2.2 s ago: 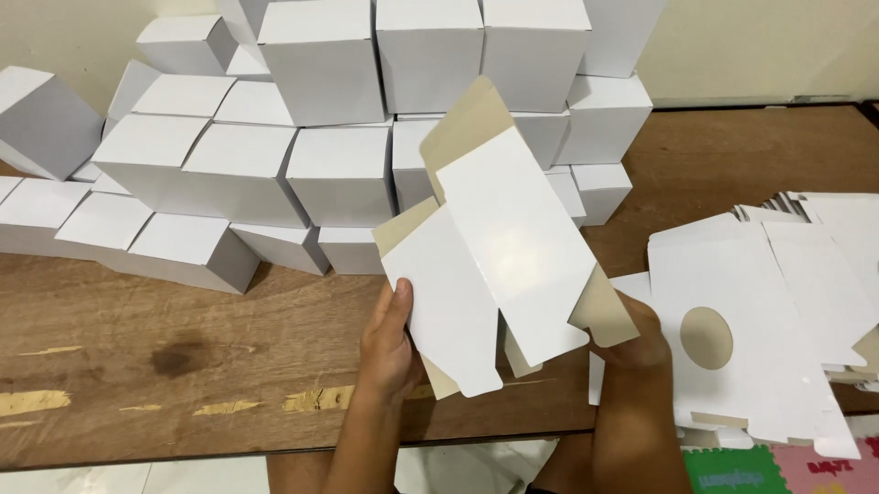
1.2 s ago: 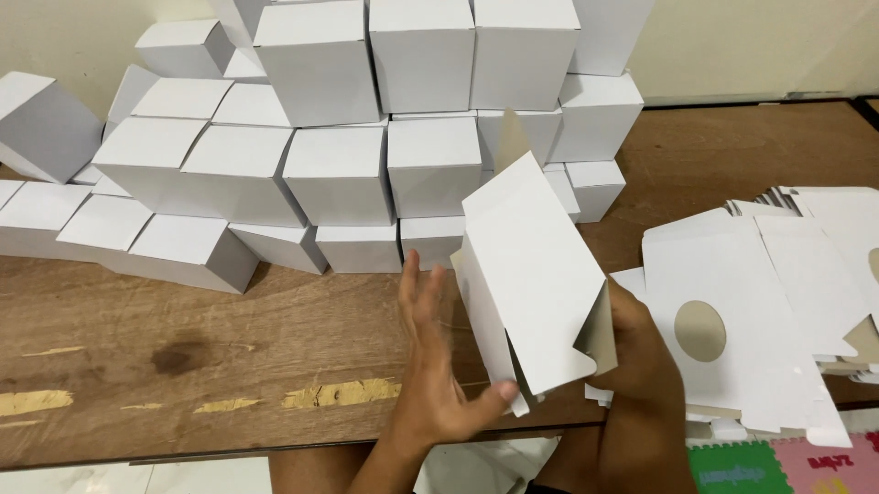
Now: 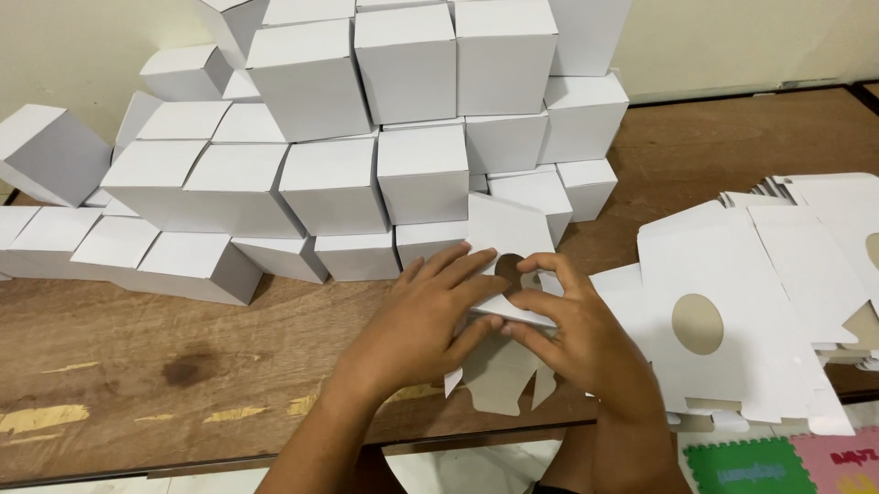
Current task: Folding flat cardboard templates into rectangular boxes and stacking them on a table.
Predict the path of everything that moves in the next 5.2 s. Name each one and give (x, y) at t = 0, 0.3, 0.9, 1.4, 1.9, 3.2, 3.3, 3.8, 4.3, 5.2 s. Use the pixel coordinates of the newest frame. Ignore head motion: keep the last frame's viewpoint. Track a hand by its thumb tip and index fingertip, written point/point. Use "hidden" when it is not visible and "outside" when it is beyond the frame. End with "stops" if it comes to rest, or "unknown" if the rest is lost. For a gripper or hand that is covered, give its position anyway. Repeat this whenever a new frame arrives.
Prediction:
white cardboard box with oval window: (505, 295) (514, 293) (523, 286) (521, 286) (537, 285) (472, 271) (472, 271) (497, 278) (476, 291) (478, 285)
left hand: (499, 321)/(511, 289) (494, 300)/(503, 274) (504, 287)/(511, 270) (496, 283)/(505, 264) (490, 271)/(495, 277) (462, 290)/(460, 292) (463, 294)/(461, 292) (447, 291)/(465, 275) (444, 310)/(467, 301) (477, 293)/(476, 322)
right hand: (505, 324)/(508, 319) (572, 301)/(545, 259) (561, 311)/(562, 247) (553, 300)/(555, 251) (640, 441)/(640, 437) (486, 339)/(483, 311) (487, 337)/(484, 312) (500, 358)/(601, 252) (539, 312)/(521, 273) (513, 312)/(541, 291)

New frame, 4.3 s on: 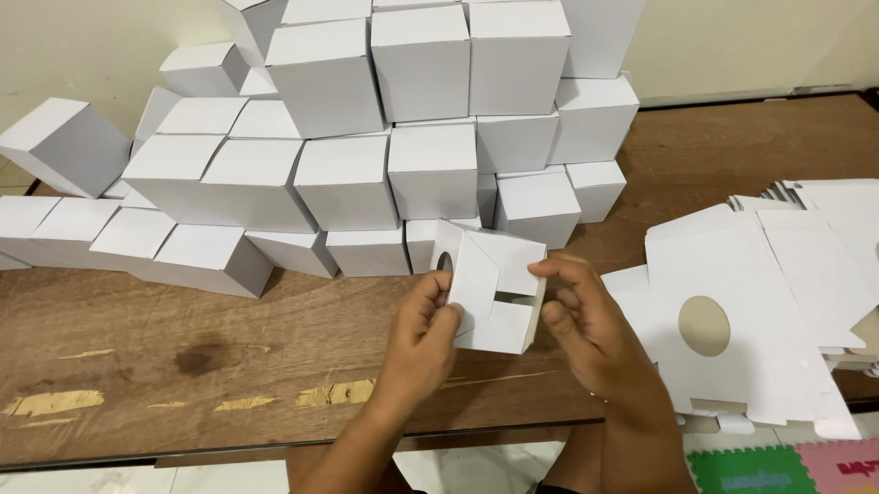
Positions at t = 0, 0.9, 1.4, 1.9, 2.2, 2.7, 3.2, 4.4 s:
white cardboard box with oval window: (488, 285) (489, 280) (494, 288) (496, 283) (526, 279) (515, 263) (484, 246) (497, 303)
left hand: (456, 303)/(479, 296) (489, 288)/(486, 316) (478, 283)/(504, 303) (494, 295)/(507, 303) (511, 366)/(499, 349) (480, 323)/(477, 270) (447, 248)/(443, 235) (446, 256)/(461, 263)
right hand: (550, 307)/(533, 269) (523, 307)/(552, 288) (535, 299)/(546, 249) (533, 297)/(546, 250) (605, 272)/(556, 229) (536, 311)/(617, 201) (503, 315)/(540, 238) (533, 301)/(536, 264)

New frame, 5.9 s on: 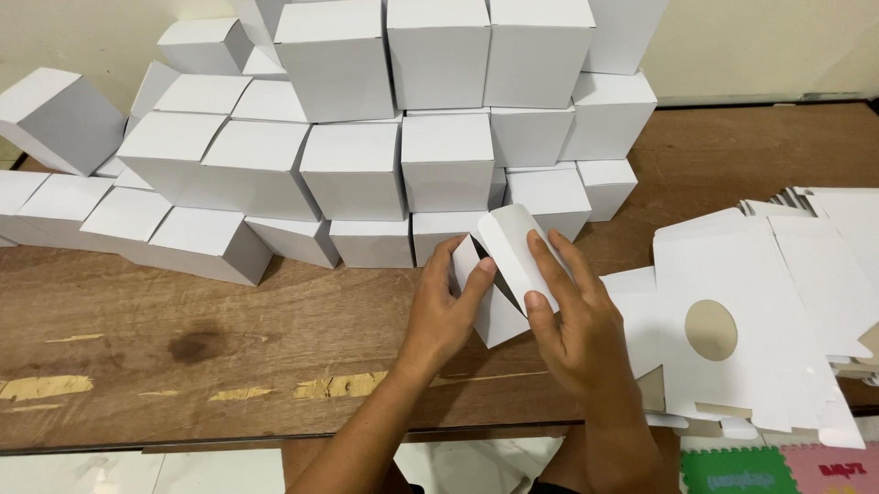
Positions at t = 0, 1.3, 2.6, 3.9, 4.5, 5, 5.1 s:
white cardboard box with oval window: (505, 279) (507, 282) (518, 251) (537, 156) stops
white cardboard box with oval window: (699, 324) (699, 324) (699, 324) (696, 319) (726, 315) (677, 296) (650, 290)
left hand: (494, 257)/(472, 239) (474, 260)/(480, 251) (483, 278)/(460, 256) (591, 344)/(582, 329) (655, 295)/(613, 274) (602, 338)/(631, 298) (561, 331)/(594, 296)
right hand: (535, 296)/(529, 239) (517, 323)/(499, 269) (523, 302)/(576, 211) (702, 328)/(779, 291) (768, 319)/(803, 309) (747, 297)/(735, 281) (708, 276)/(711, 253)

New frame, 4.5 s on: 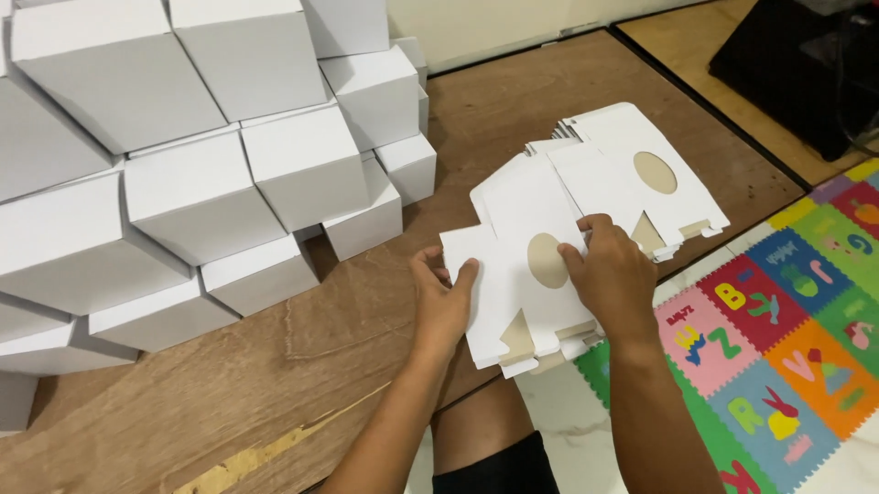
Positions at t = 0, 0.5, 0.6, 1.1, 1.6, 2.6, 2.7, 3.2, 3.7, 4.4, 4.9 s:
white cardboard box with oval window: (529, 261) (473, 265) (446, 270) (351, 358) (320, 390) (308, 349) (310, 347) (325, 360) (361, 399) (302, 407) (311, 376)
left hand: (470, 263)/(436, 253) (428, 330)/(442, 279) (393, 336)/(413, 289) (311, 420)/(323, 335) (276, 418)/(243, 328) (222, 387)/(279, 365) (222, 388)/(273, 365) (235, 435)/(214, 356) (288, 455)/(356, 451) (333, 451)/(190, 395) (362, 418)/(343, 431)
right hand: (567, 247)/(588, 229) (538, 239)/(528, 226) (495, 236)/(497, 211) (377, 357)/(376, 320) (372, 433)/(353, 324) (340, 340)/(354, 280) (342, 341)/(356, 284) (380, 326)/(371, 285) (369, 339)/(340, 306) (350, 386)/(317, 300) (330, 358)/(323, 280)

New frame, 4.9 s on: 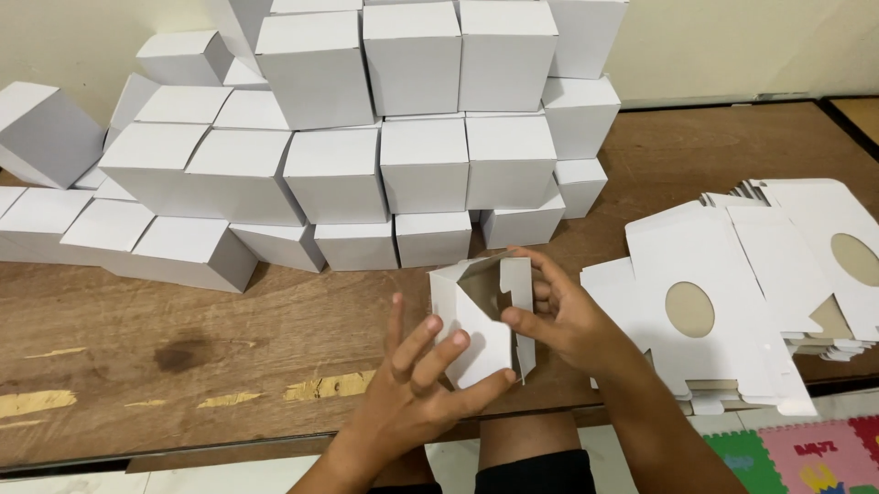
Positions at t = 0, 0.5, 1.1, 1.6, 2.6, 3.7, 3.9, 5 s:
white cardboard box with oval window: (483, 322) (485, 321) (497, 345) (493, 342) (473, 306) (503, 284) (504, 284) (492, 289)
left hand: (507, 377)/(509, 373) (491, 475)/(492, 393) (462, 317)/(477, 230) (463, 317)/(471, 313) (493, 387)/(470, 290) (477, 271)/(476, 282) (474, 267)/(468, 284) (463, 266)/(477, 293)
right hand: (505, 313)/(504, 252) (481, 314)/(496, 242) (495, 345)/(473, 258) (527, 293)/(510, 241) (499, 312)/(494, 242) (495, 364)/(514, 328) (512, 320)/(526, 304) (559, 312)/(529, 274)

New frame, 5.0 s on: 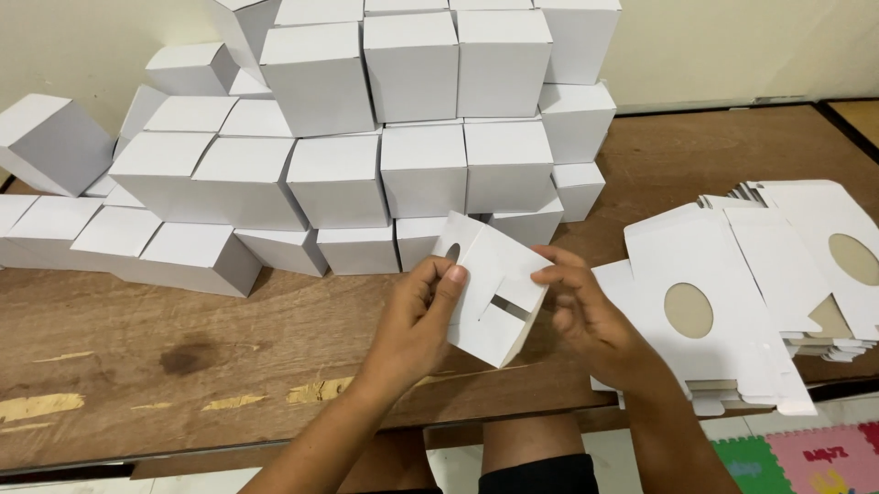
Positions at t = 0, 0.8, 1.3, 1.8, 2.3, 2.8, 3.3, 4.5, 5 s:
white cardboard box with oval window: (490, 288) (483, 283) (483, 293) (493, 295) (490, 282) (479, 308) (492, 310) (475, 320) (475, 320)
left hand: (461, 265)/(475, 293) (478, 288)/(473, 312) (479, 323)/(480, 329) (451, 374)/(461, 368) (459, 331)/(426, 288) (439, 297)/(444, 287) (467, 284)/(462, 280) (439, 321)/(443, 284) (443, 330)/(442, 288)
right hand: (556, 311)/(526, 274) (502, 314)/(544, 258) (502, 320)/(523, 263) (586, 284)/(529, 255) (467, 339)/(574, 241) (579, 286)/(522, 284) (506, 327)/(525, 254) (492, 341)/(475, 313) (494, 343)/(467, 322)

